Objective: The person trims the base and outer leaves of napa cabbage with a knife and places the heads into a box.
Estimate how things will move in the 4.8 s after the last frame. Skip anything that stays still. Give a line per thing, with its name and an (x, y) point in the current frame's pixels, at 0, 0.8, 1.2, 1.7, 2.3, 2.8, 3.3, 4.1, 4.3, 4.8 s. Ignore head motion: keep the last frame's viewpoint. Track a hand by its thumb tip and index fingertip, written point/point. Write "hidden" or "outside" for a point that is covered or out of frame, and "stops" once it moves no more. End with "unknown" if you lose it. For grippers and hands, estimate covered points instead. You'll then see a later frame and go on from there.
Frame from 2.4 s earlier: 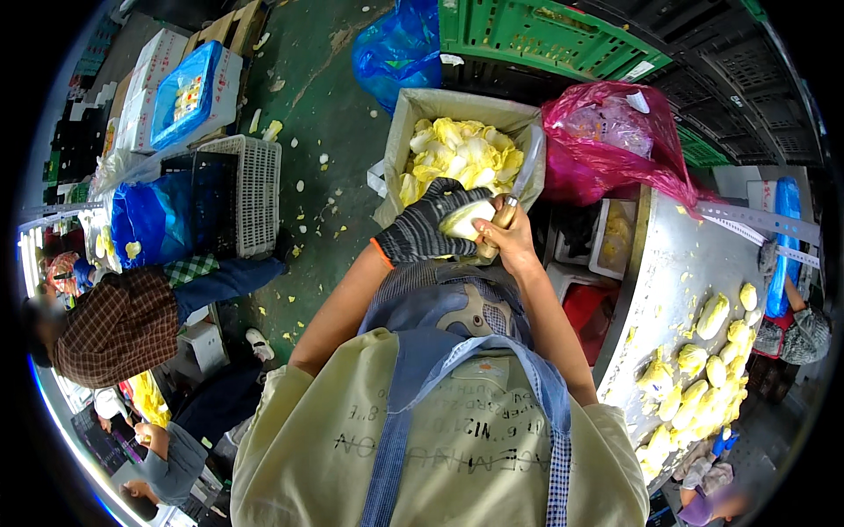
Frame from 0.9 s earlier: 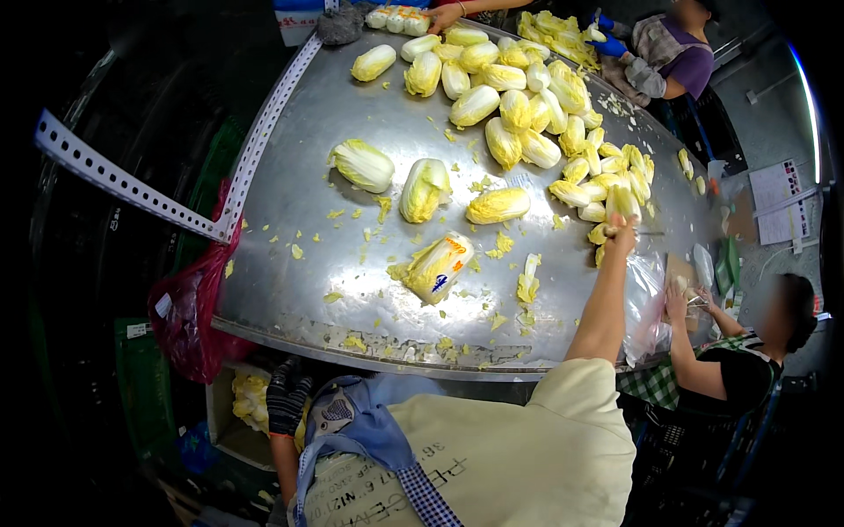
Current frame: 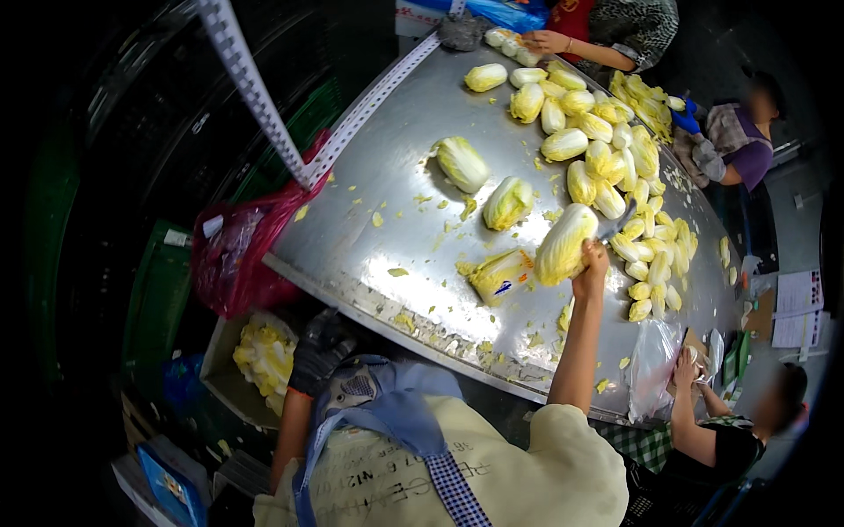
curved knife with wooden handle: (609, 235) (260, 381) (249, 416) (248, 419) (223, 388) (222, 378) (216, 394) (217, 376) (211, 365) (216, 388)
yellow napa cabbage: (564, 244) (275, 384) (269, 409) (269, 413) (263, 423) (261, 419) (260, 424) (261, 423) (249, 428) (259, 420)
left hand: (351, 348)/(336, 313) (279, 397)/(253, 376) (270, 419)/(251, 407) (269, 422)/(253, 411) (239, 421)/(237, 410) (236, 422)/(233, 409) (231, 431)/(234, 413) (232, 433)/(233, 416) (221, 440)/(218, 421) (240, 432)/(233, 411)
right hand: (584, 238)/(585, 244) (275, 393)/(277, 374) (262, 416)/(264, 400) (260, 418)/(261, 404) (246, 421)/(242, 407) (253, 413)/(243, 401) (241, 428)/(235, 411) (244, 411)/(234, 399) (240, 401)/(231, 388) (244, 420)/(236, 407)

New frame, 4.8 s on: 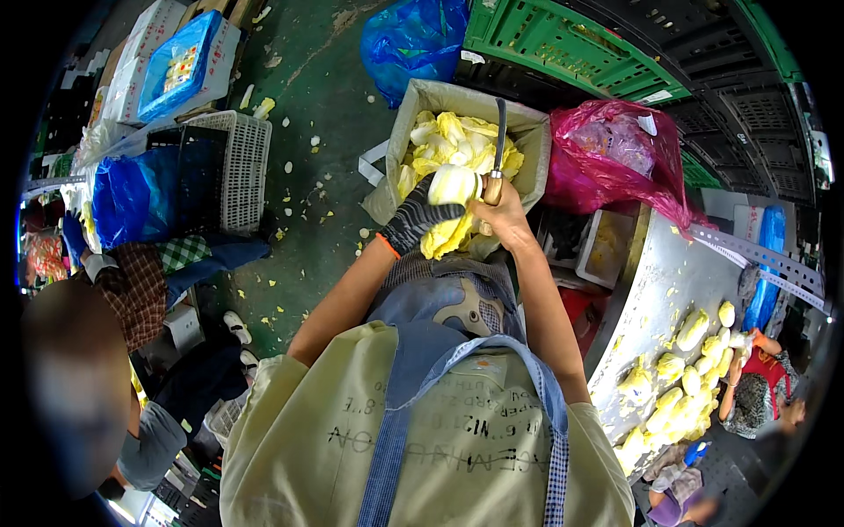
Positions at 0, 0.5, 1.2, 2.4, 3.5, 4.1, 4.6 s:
curved knife with wooden handle: (498, 152) (511, 147) (522, 144) (513, 154) (534, 149) (507, 163) (501, 168)
yellow napa cabbage: (451, 208) (437, 211) (427, 195) (472, 206) (456, 208) (465, 213) (466, 218)
left hand: (461, 207)/(460, 175) (428, 187)/(445, 176) (423, 170)/(426, 166) (475, 191)/(472, 170) (450, 186)/(461, 179) (464, 196)/(465, 175) (475, 218)/(468, 189)
right hand: (468, 202)/(474, 183) (478, 197)/(482, 175) (489, 183)/(507, 163) (488, 203)/(493, 184) (498, 186)/(519, 169) (481, 210)/(487, 198) (484, 213)/(492, 199)

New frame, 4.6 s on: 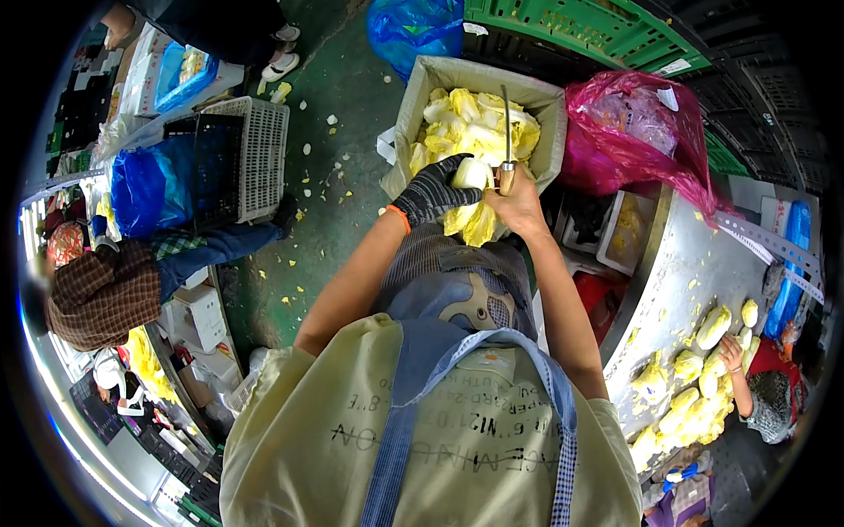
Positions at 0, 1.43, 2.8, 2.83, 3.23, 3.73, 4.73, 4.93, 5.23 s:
curved knife with wooden handle: (508, 142) (555, 176) (667, 400) (666, 400) (656, 394) (667, 362) (638, 328) stops
yellow napa cabbage: (471, 195) (487, 181) hidden hidden hidden hidden hidden hidden hidden
large napa cabbage: (650, 382) (650, 382) (650, 382) (651, 382) (638, 370) (637, 353) (656, 314) stops
clear printed plastic wrapper: (651, 386) (651, 386) (651, 386) (649, 389) (643, 374) (652, 348) (666, 314) stops
left hand: (478, 195)/(473, 165) (472, 182)/(483, 156) (639, 366)/(656, 350) (638, 370)/(655, 351) (635, 370)/(648, 338) (645, 350)/(653, 318) (674, 309)/(677, 283) stops
right hand: (489, 190)/(499, 175) (519, 194)/(520, 185) (654, 389)/(652, 393) (653, 389)/(652, 391) (650, 372)/(647, 383) (652, 351)/(651, 360) (627, 358)/(625, 354) stops

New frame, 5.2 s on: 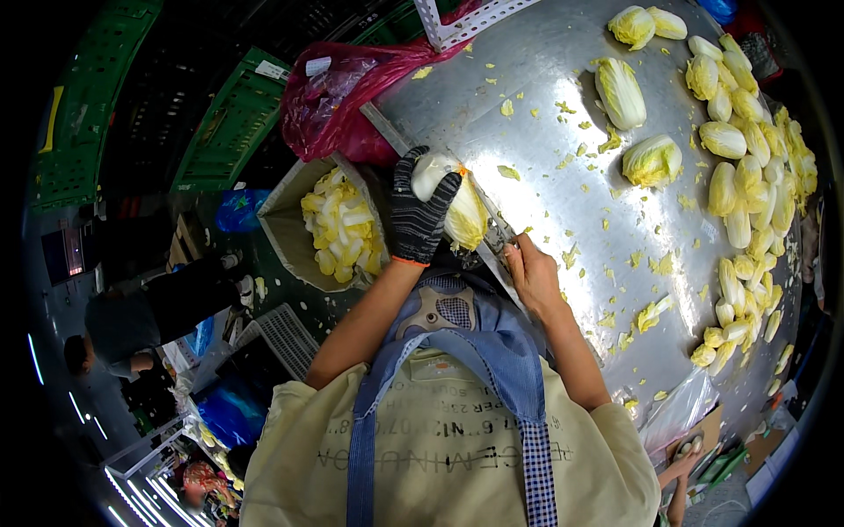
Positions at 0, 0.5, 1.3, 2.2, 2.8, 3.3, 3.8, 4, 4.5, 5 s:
curved knife with wooden handle: (491, 215) (555, 166) (565, 144) (589, 162) (612, 178) (613, 177) (606, 179) (586, 171) (486, 151) (288, 199)
large napa cabbage: (451, 200) (481, 221) (468, 197) (524, 190) (558, 191) (555, 203) (545, 205) (524, 199) (424, 211) (286, 253)
clear printed plastic wrapper: (456, 186) (486, 198) (436, 121) (450, 191) (397, 158) hidden hidden hidden hidden hidden
left hand: (454, 176)/(428, 154) (483, 192)/(463, 161) (479, 181)/(454, 142) (422, 161)/(426, 150) (403, 177)/(380, 166) (330, 92)/(329, 87) (372, 83)/(368, 80) (349, 64)/(346, 62) (353, 135)/(367, 113) (293, 256)/(287, 231)
right hand: (508, 248)/(514, 249) (528, 202)/(538, 203) (516, 190)/(530, 174) (559, 187)/(552, 172) (589, 187)/(579, 174) (586, 198)/(579, 189) (579, 201)/(576, 193) (560, 191)/(556, 182) (445, 200)/(460, 186) (289, 239)/(299, 229)

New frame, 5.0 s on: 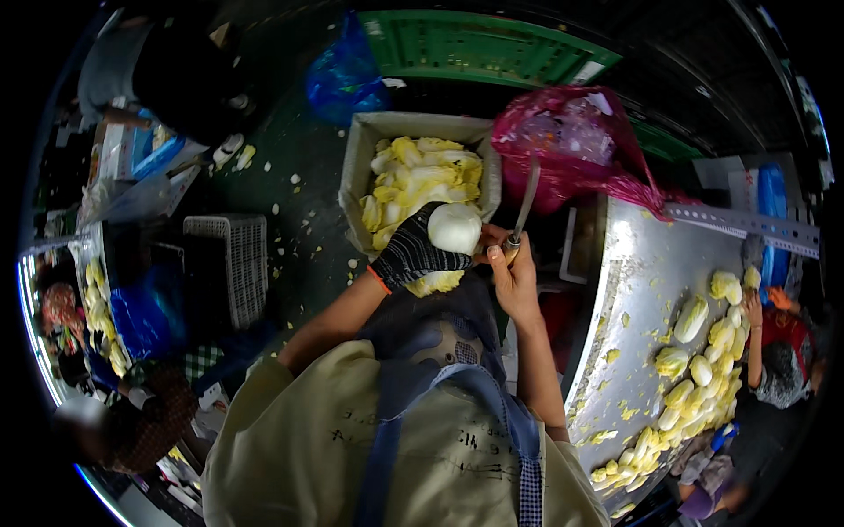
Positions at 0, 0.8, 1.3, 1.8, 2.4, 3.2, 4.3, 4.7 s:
curved knife with wooden handle: (524, 211) (392, 226) (424, 210) (444, 180) (417, 180) (437, 169) (473, 167) (406, 185)
large napa cabbage: (450, 241) (386, 236) (368, 219) (383, 221) (382, 228) (376, 223) (357, 217) (374, 216)
left hand: (467, 258)/(463, 216) (398, 252)/(386, 216) (380, 240)/(364, 202) (396, 225)/(384, 190) (391, 222)/(385, 196) (362, 197)/(381, 188) (333, 191)/(362, 178) (358, 186)/(380, 179)
right hand: (493, 249)/(496, 239) (413, 246)/(429, 239) (431, 232)/(445, 231) (405, 220)/(422, 215) (391, 232)/(402, 210) (404, 212)/(420, 202) (431, 209)/(442, 191) (383, 236)/(398, 217)

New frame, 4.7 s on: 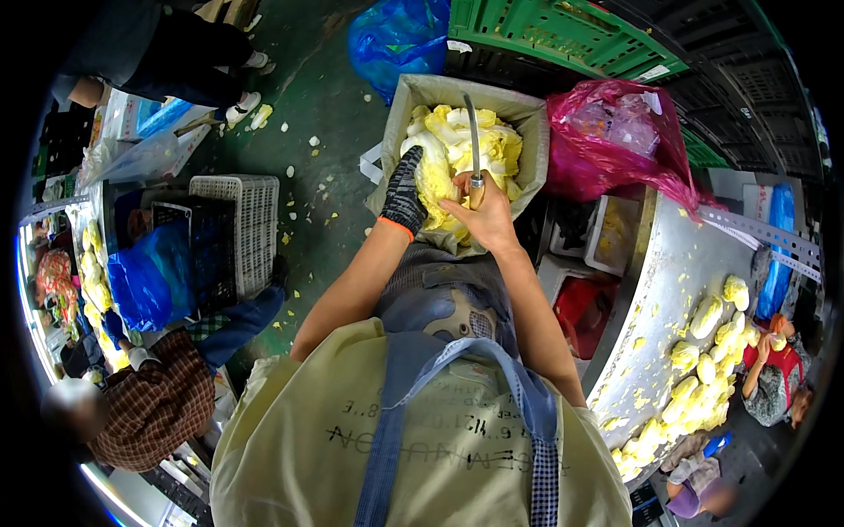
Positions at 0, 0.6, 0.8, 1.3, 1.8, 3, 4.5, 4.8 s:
curved knife with wooden handle: (475, 152) (509, 159) (495, 150) (500, 147) (500, 148) (525, 143) (497, 139) (492, 138)
large napa cabbage: (433, 180) (414, 170) (429, 179) (451, 187) (460, 199) (427, 176) (433, 179) (449, 185)
left hand: (417, 146)/(439, 143) (384, 141)/(417, 135) (418, 149)/(440, 145) (460, 170)/(453, 157) (449, 173)/(457, 164) (408, 143)/(431, 143) (432, 156)/(437, 143) (459, 177)/(451, 146)
right hand: (445, 202)/(462, 184) (473, 208)/(489, 199) (467, 192)/(475, 176) (466, 188)/(470, 172) (477, 194)/(481, 183) (486, 176)/(503, 179) (459, 185)/(468, 168) (459, 192)/(477, 184)

